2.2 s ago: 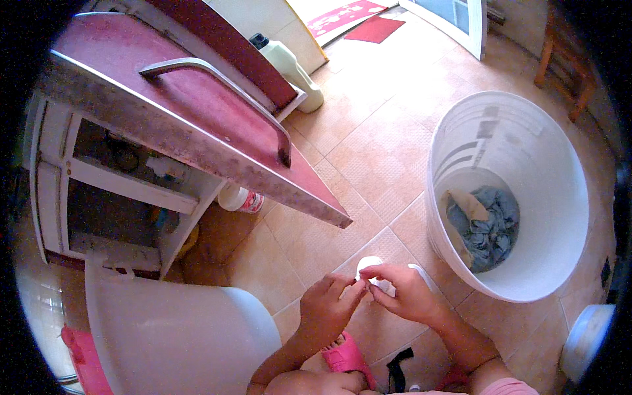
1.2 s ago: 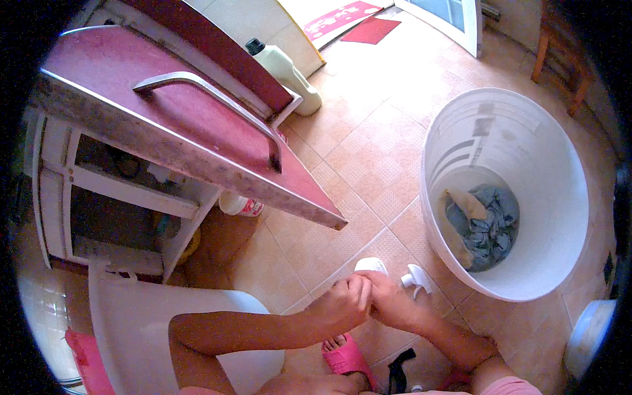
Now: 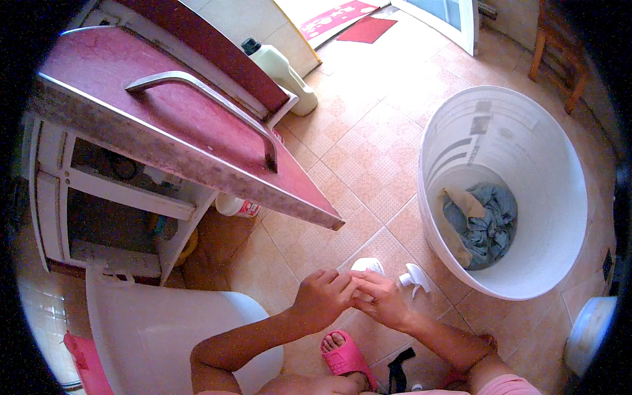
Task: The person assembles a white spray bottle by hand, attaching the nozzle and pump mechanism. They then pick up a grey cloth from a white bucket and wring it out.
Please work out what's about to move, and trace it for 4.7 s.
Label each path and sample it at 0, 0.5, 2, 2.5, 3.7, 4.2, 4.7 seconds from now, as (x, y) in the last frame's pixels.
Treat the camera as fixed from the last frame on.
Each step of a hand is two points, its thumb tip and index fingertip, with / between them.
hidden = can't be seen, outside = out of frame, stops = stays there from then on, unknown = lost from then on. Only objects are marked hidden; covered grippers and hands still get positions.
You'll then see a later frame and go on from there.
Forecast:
white plastic bottle: (367, 268) (362, 282) (362, 279) stops
left hand: (352, 300)/(349, 286) (343, 292)/(339, 273) (355, 297)/(353, 288) (352, 294)/(345, 285) (351, 297)/(352, 286) (347, 296)/(343, 290) (345, 293)/(344, 291)
right hand: (349, 300)/(347, 277) (352, 299)/(353, 276) (367, 296)/(356, 277) (361, 296)/(356, 282) (362, 295)/(360, 284) (364, 294)/(364, 289) (363, 288)/(363, 282)

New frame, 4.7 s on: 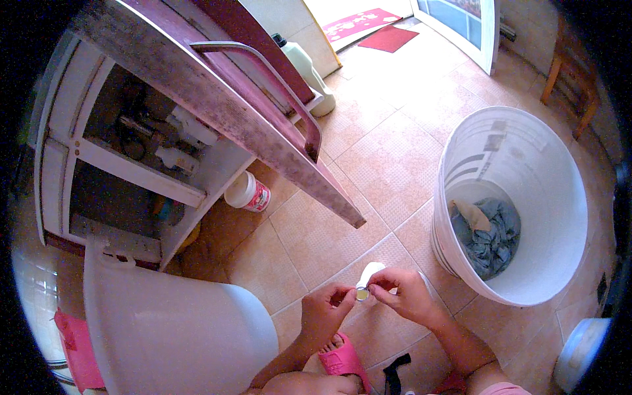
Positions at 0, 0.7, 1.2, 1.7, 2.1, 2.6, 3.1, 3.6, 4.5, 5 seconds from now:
white plastic bottle: (369, 277) (370, 277) (374, 281) (373, 290) (360, 297) (361, 295) (360, 301) (365, 303) (355, 295) (352, 291)
left hand: (353, 293)/(352, 291) (379, 304)/(365, 274) (381, 297)/(374, 278) (387, 296)/(379, 279) (375, 301)/(366, 288) (376, 300)/(368, 286) (374, 306)/(366, 290) (380, 308)/(375, 293) (371, 306)/(362, 287) (366, 293)/(357, 280)
right hand: (372, 289)/(372, 283) (373, 297)/(373, 286) (375, 302)/(377, 291) (381, 302)/(383, 291) (365, 304)/(361, 286) (368, 300)/(362, 281) (367, 309)/(370, 298) (374, 312)/(376, 304) (353, 304)/(351, 285) (344, 302)/(351, 283)

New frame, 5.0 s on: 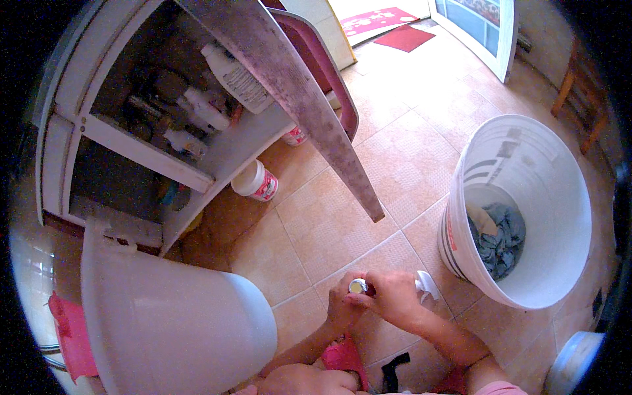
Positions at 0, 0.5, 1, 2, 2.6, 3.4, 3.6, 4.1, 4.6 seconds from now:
white plastic bottle: (358, 287) (358, 292) (365, 293) (360, 297) (363, 282) (369, 298) (369, 306) (360, 293) (369, 295)
left hand: (372, 289)/(365, 276) (376, 291)/(368, 282) (382, 301)/(373, 285) (377, 298)/(371, 288) (373, 286)/(363, 271) (368, 302)/(362, 289) (372, 306)/(365, 294) (376, 290)/(366, 278) (379, 292)/(375, 283)
right hand: (351, 298)/(359, 278) (359, 293)/(367, 291) (370, 287)/(369, 293) (360, 295)/(367, 286) (362, 285)/(377, 288) (416, 239)/(414, 259) (394, 253)/(395, 274) (366, 294)/(371, 285) (383, 295)/(384, 287)

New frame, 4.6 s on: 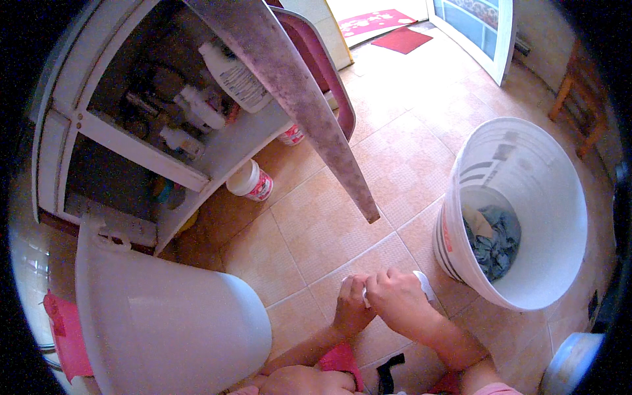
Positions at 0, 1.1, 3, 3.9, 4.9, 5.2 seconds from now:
white plastic bottle: (364, 296) (363, 293) (340, 288) (350, 283) (339, 286) (341, 286)
left hand: (375, 293)/(370, 284) (376, 295)/(361, 280) (340, 294)/(333, 291) (339, 292)/(337, 287) (338, 296)/(330, 290) (339, 291)/(335, 288)
right hand: (379, 295)/(380, 288) (372, 293)/(376, 284) (333, 297)/(334, 275) stops

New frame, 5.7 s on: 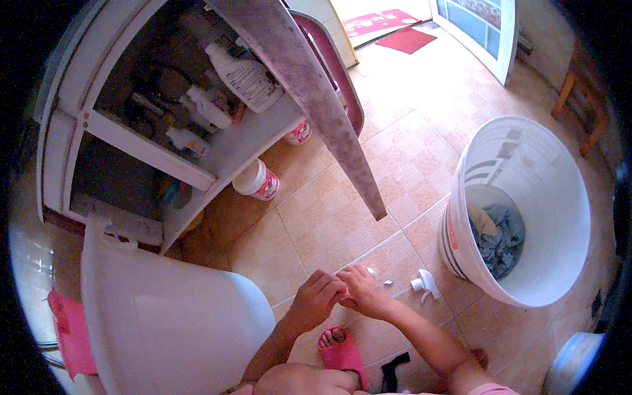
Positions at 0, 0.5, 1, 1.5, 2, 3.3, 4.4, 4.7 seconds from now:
white plastic bottle: (367, 274) (346, 286) (368, 273) (352, 271) (352, 272) (357, 266) stops
left hand: (345, 294)/(341, 290) (343, 295)/(338, 285) (344, 291)/(340, 287) (347, 306)/(343, 302) (342, 289)/(336, 271) (356, 280)/(343, 266) (352, 276)/(345, 274) (351, 281)/(345, 273)
right hand: (338, 298)/(337, 276) (337, 297)/(337, 275) (336, 296)/(337, 276) (341, 283)/(346, 263) (346, 282)/(346, 256) (360, 276)/(362, 268) (389, 283)/(389, 273) (388, 281)/(390, 276)

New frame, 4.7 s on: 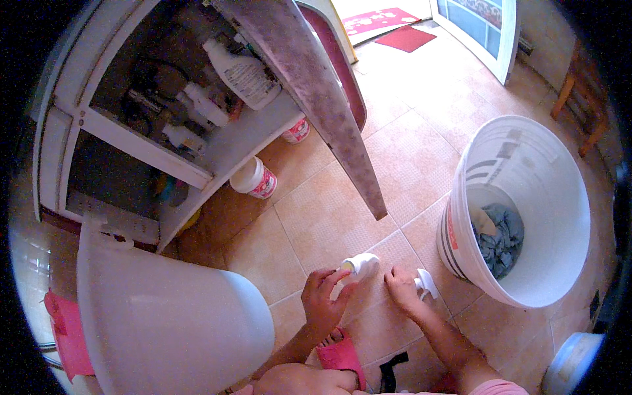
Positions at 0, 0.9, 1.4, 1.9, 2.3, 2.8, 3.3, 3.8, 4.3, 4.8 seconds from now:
left hand: (350, 281)/(344, 272) (349, 275)/(345, 271) (349, 276)/(343, 272) (352, 278)/(346, 270) (344, 274)/(346, 267) (346, 276)/(347, 267) (351, 273)/(346, 268) (355, 271)/(348, 272) (357, 288)/(337, 274) (361, 328)/(363, 311)
right hand: (386, 280)/(388, 276) (355, 275)/(359, 271) (354, 278)/(356, 269) (369, 276)/(371, 268) (356, 278)/(358, 264) (360, 279)/(356, 267) (372, 282)/(369, 276) (399, 341)/(399, 333) (418, 296)/(427, 276) (418, 281)/(443, 256)

